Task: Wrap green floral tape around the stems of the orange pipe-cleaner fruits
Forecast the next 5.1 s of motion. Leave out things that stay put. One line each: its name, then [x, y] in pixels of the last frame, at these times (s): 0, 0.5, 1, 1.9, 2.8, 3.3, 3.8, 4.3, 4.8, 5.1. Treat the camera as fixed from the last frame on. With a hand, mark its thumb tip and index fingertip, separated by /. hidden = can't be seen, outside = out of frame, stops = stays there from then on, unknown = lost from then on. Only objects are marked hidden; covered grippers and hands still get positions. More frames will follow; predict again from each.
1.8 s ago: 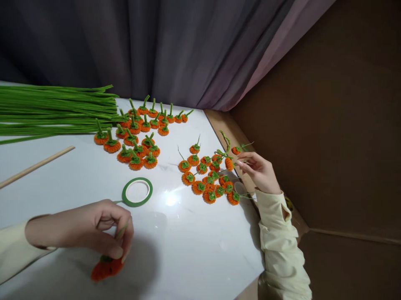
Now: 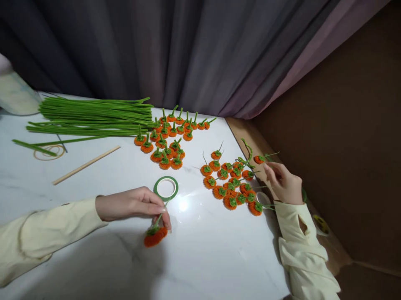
orange pipe-cleaner fruit: [155, 236] [148, 230] [166, 230] [181, 279] [183, 272] [183, 238] [145, 183] [144, 199] [148, 205] [143, 201]
left hand: [168, 210]/[170, 228] [169, 212]/[161, 220] [180, 215]/[168, 214] [208, 254]/[194, 256] [203, 242]/[189, 244] [186, 250]/[196, 210] [148, 189]/[151, 193] [149, 194]/[145, 210] [147, 211]/[154, 214] [145, 198]/[146, 213]
right hand: [264, 167]/[264, 165] [326, 183]/[325, 172] unknown

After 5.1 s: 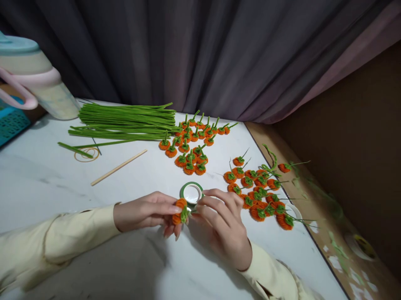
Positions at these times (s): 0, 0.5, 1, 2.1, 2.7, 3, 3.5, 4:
orange pipe-cleaner fruit: [180, 212] [179, 219] [179, 220] [181, 234] [180, 223] [182, 229] [181, 217] [180, 218]
left hand: [184, 209]/[182, 224] [181, 209]/[181, 236] [180, 211]/[181, 236] [176, 227]/[181, 239] [172, 215]/[187, 216] [171, 226]/[188, 222] [179, 220]/[187, 213] [179, 221]/[185, 215]
right hand: [200, 212]/[194, 213] [194, 231]/[190, 236] [196, 234]/[192, 233] [209, 233]/[191, 234] [199, 218]/[188, 219] [204, 218]/[188, 224] [196, 215]/[190, 210] [204, 218]/[189, 217]

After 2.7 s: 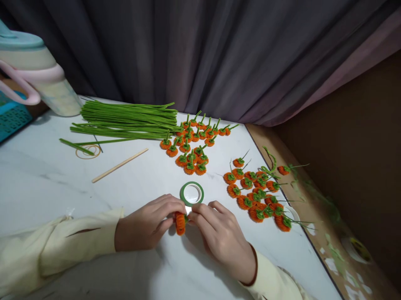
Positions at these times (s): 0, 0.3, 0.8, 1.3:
left hand: [173, 215]/[187, 216] [171, 225]/[189, 222] [180, 220]/[187, 213] [179, 220]/[186, 215]
right hand: [200, 217]/[188, 219] [205, 218]/[189, 223] [197, 214]/[191, 210] [204, 218]/[190, 216]

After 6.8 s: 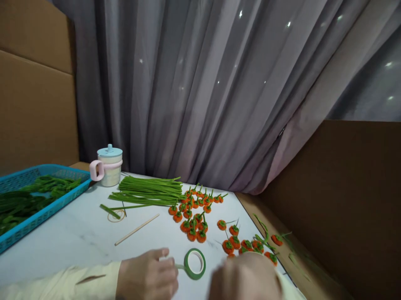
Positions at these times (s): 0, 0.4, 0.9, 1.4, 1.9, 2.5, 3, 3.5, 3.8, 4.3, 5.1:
orange pipe-cleaner fruit: [173, 210] [173, 210] [173, 210] [173, 210] [173, 210] [173, 210] [173, 210] [173, 210] [173, 210] [172, 210] [179, 240]
green floral tape roll: [194, 263] [196, 276] [204, 274] hidden hidden hidden hidden hidden hidden hidden [207, 255]
wooden stick: [137, 229] [137, 229] [137, 229] [137, 229] [137, 229] [137, 229] [137, 229] [137, 229] [137, 229] [126, 227] [144, 221]
left hand: outside/[172, 292] [174, 264]/[173, 262] [186, 248]/[184, 254] [183, 245]/[185, 250] [183, 240]/[188, 243] [188, 256]/[188, 256] [187, 258]/[187, 257] [185, 253]/[186, 260] [177, 222]/[180, 219] [176, 213]/[174, 209] [189, 242]/[189, 242]
right hand: outside [181, 244]/[181, 257] [190, 247]/[190, 240] [187, 253]/[187, 257] [189, 250]/[189, 254] [191, 250]/[190, 254] [191, 251]/[189, 254] [188, 254]/[188, 258] [189, 251]/[190, 259] [190, 248]/[190, 258] [194, 241]/[190, 245]

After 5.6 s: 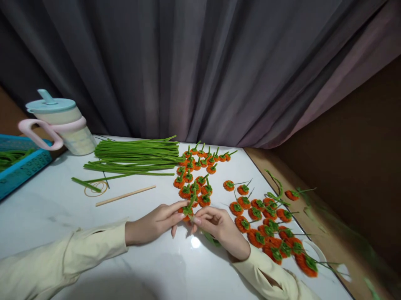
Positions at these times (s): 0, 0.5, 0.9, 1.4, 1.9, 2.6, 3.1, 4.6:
orange pipe-cleaner fruit: [186, 213] [182, 214] [184, 218] [185, 224] [186, 227] stops
left hand: [184, 214]/[193, 206] [186, 222]/[186, 209] [184, 225]/[189, 214] [184, 233]/[192, 220] [184, 236]/[195, 229] [184, 237]/[195, 229] [185, 236]/[197, 229] [182, 234]/[193, 228]
right hand: [195, 218]/[194, 224] [197, 218]/[197, 224] [194, 220]/[193, 222] [192, 224]/[193, 226] stops

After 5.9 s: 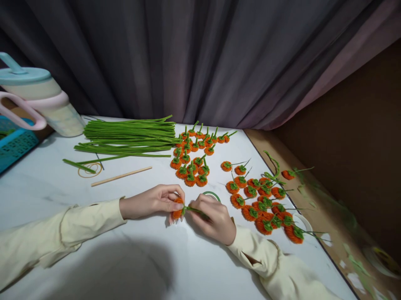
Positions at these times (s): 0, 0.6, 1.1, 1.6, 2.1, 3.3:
orange pipe-cleaner fruit: [179, 208] [178, 208] [179, 206] [184, 211] [178, 218] [177, 211]
left hand: [185, 205]/[182, 204] [183, 205]/[179, 206] [184, 201]/[182, 208] [180, 210]/[188, 200] [183, 229]/[181, 222] [180, 212]/[181, 211]
right hand: [191, 209]/[189, 213] [193, 213]/[188, 211] [193, 214]/[187, 210] [191, 216]/[194, 216] [188, 221]/[189, 220] [190, 216]/[187, 218]

